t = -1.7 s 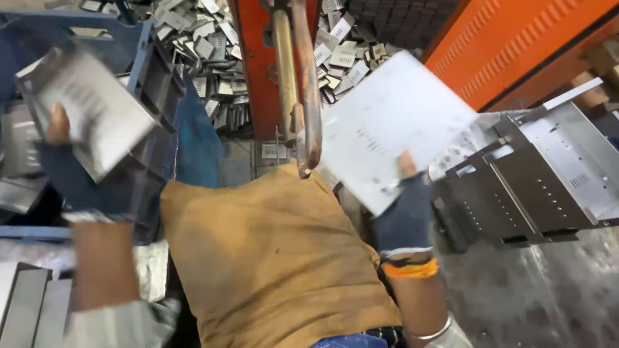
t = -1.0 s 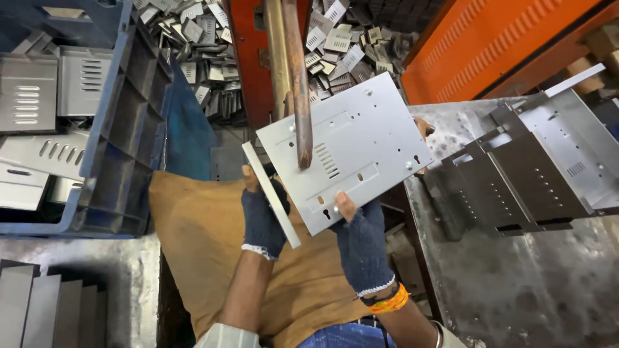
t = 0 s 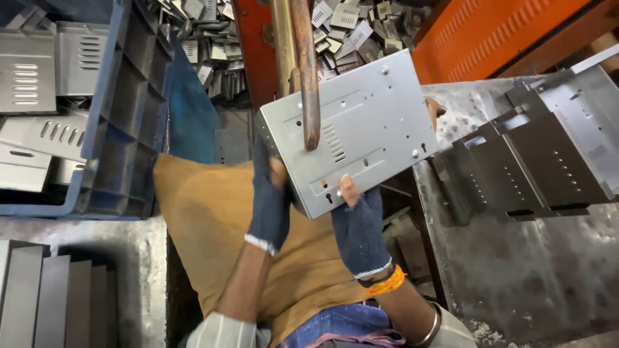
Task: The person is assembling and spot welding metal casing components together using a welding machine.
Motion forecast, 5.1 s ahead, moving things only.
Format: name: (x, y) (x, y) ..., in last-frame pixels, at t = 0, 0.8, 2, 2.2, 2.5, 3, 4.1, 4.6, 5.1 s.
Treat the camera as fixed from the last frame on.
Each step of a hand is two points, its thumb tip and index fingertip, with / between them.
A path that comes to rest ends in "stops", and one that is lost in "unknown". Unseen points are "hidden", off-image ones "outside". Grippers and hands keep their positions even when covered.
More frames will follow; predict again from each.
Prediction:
large perforated metal chassis: (350, 131) (343, 72) (344, 110) (345, 100) (352, 95) (353, 94) (320, 79) (285, 88) (304, 75)
small louvered metal panel: (282, 164) (268, 108) (318, 184) (324, 178) (331, 177) (334, 176) (338, 161) (296, 173) (299, 161)
left hand: (280, 161)/(265, 131) (297, 137)/(257, 92) (262, 156)/(270, 120) (273, 152)/(286, 123) (280, 151)/(295, 129) (285, 157)/(295, 138) (293, 175)/(267, 129) (251, 176)/(234, 137) (256, 156)/(245, 137)
right hand: (348, 180)/(354, 155) (337, 120)/(342, 96) (379, 136)/(363, 116) (373, 124)/(368, 99) (371, 126)/(374, 100) (372, 126)/(380, 90) (356, 96)/(342, 76) (325, 103)/(319, 79) (353, 100)/(337, 85)

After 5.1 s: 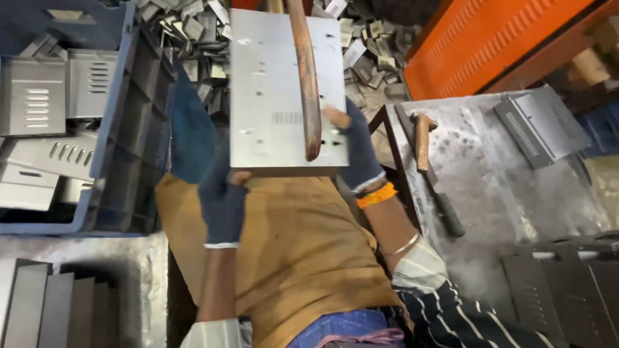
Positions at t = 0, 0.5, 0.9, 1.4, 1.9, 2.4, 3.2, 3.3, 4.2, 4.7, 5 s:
large perforated metal chassis: (288, 92) (289, 167) (337, 115) (336, 96) (364, 180) (255, 252) (167, 116) (170, 115) (189, 136) (360, 215) (496, 158)
small louvered metal panel: (288, 172) (262, 162) (260, 153) (259, 140) (263, 201) (322, 240) (281, 141) (284, 144) (314, 156) (430, 208) (484, 191)
left hand: (247, 169)/(236, 152) (277, 147)/(258, 119) (294, 172)/(263, 112) (291, 164)/(268, 117) (211, 172)/(254, 136) (256, 200)/(253, 222) (272, 143)/(260, 146) (272, 148)/(260, 147) (284, 151)/(268, 147) (386, 212)/(371, 222) (447, 223)/(450, 197)
right hand: (335, 112)/(320, 99) (319, 131)/(329, 141) (313, 128)/(336, 144) (314, 127)/(332, 140) (312, 154)/(329, 161) (362, 180)/(359, 165) (290, 177)/(307, 123) (290, 179)/(309, 127) (340, 137)/(316, 124) (410, 174)/(400, 187) (504, 165)/(494, 185)

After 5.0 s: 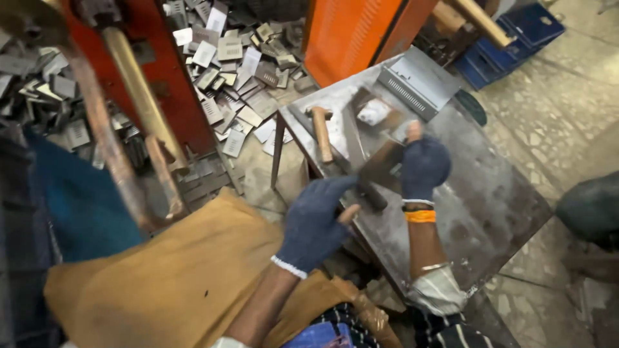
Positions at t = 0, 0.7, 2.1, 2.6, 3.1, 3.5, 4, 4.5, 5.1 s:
large perforated metal chassis: (377, 130) (405, 139) (396, 146) stops
small louvered metal panel: (382, 164) (370, 157) stops
large perforated metal chassis: hidden hidden outside outside (53, 291) outside (202, 114) (198, 181) (204, 183)
small louvered metal panel: outside outside outside outside outside outside (120, 281) (164, 252) (193, 229)
left hand: (356, 210)/(351, 183) (279, 217)/(287, 201) outside outside outside outside (109, 261)/(138, 234) (125, 249)/(172, 232) (151, 217)/(181, 202)
right hand: (404, 126)/(404, 147) (341, 161)/(343, 153) outside (103, 332)/(114, 302) (136, 297)/(154, 270) (72, 329)/(96, 300) (263, 142)/(258, 110) (229, 216)/(235, 187) (232, 223)/(233, 192)

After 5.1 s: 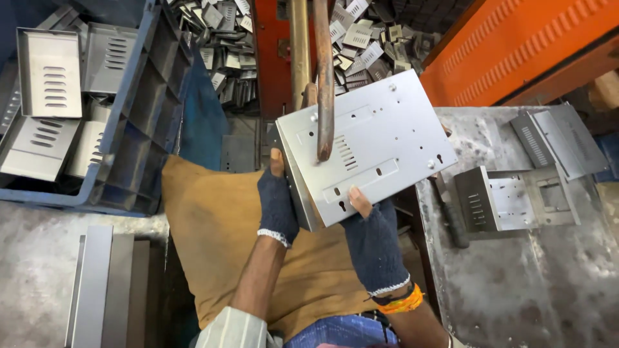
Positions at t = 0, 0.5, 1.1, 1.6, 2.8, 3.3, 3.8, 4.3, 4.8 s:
large perforated metal chassis: (368, 147) (362, 139) (356, 98) (359, 95) (357, 117) (367, 104) (358, 106) (341, 92) (341, 100)
small louvered metal panel: (295, 182) (297, 170) (288, 122) (287, 120) (333, 188) (340, 184) (341, 185) (352, 169) (338, 179)
left hand: (274, 155)/(295, 155) (312, 191)/(278, 148) (307, 155)/(274, 105) (307, 146)/(279, 100) (287, 158)/(298, 131) (295, 164)/(305, 146) (298, 176)/(301, 147) (316, 178)/(296, 138) (289, 178)/(276, 146)
right hand: (356, 194)/(359, 168) (360, 187)/(363, 159) (348, 145)/(351, 122) (345, 145)/(341, 149) (387, 146)/(379, 126) (387, 140)/(391, 114) (389, 136)/(382, 110) (377, 114)/(365, 94) (373, 121)/(361, 101)

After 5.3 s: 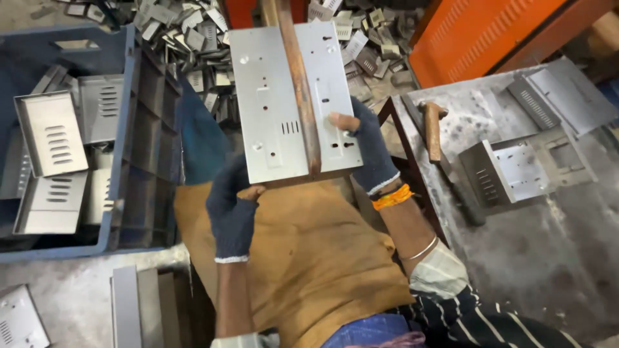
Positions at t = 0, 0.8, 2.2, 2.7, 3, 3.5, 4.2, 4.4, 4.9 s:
large perforated metal chassis: (295, 102) (328, 163) (380, 107) (287, 216) (205, 143) (207, 133) (215, 112) (223, 130) (287, 215)
small louvered metal panel: (308, 180) (283, 161) (292, 152) (340, 213) (325, 152) (326, 147) (328, 127) (329, 144) (367, 195)
left hand: (256, 184)/(239, 157) (289, 161)/(259, 146) (259, 155)/(277, 114) (261, 206)/(268, 229) (296, 155)/(277, 164) (292, 156)/(277, 157) (299, 134)/(283, 137) (303, 148)/(290, 145) (360, 200)/(344, 210)
right hand: (334, 115)/(321, 97) (357, 149)/(368, 128) (320, 126)/(341, 138) (374, 177)/(369, 170) (324, 182)/(326, 132) (312, 182)/(321, 125) (342, 134)/(324, 114) (335, 169)/(333, 122) (394, 189)/(365, 164)

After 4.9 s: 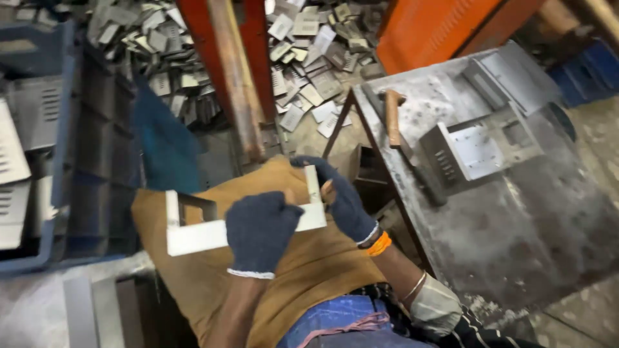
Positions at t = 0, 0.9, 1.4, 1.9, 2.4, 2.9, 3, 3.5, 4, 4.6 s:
large perforated metal chassis: (232, 222) (466, 146) (460, 139) stops
small louvered metal panel: (313, 191) (430, 159) (436, 151) stops
large perforated metal chassis: (81, 314) (81, 314) (81, 314) (81, 314) outside outside outside (78, 167) (95, 167) (107, 118)
small louvered metal panel: (10, 143) (10, 143) (10, 143) (10, 143) (10, 143) (10, 143) (10, 143) (10, 143) outside (23, 203)
left hand: (298, 197)/(286, 209) (428, 191)/(434, 167) (308, 186)/(313, 173) (85, 258)/(55, 241) (86, 335)/outside outside (39, 331)/(0, 305) (6, 194)/outside (7, 171)/(2, 172) (24, 238)/(30, 205)
right hand: (329, 182)/(304, 161) (484, 163)/(488, 175) (311, 200)/(311, 194) (154, 248)/(126, 243) (138, 285)/(114, 275) outside (19, 334)/outside (149, 193)/(168, 159) (163, 197)/(183, 165) (165, 180)/(199, 144)

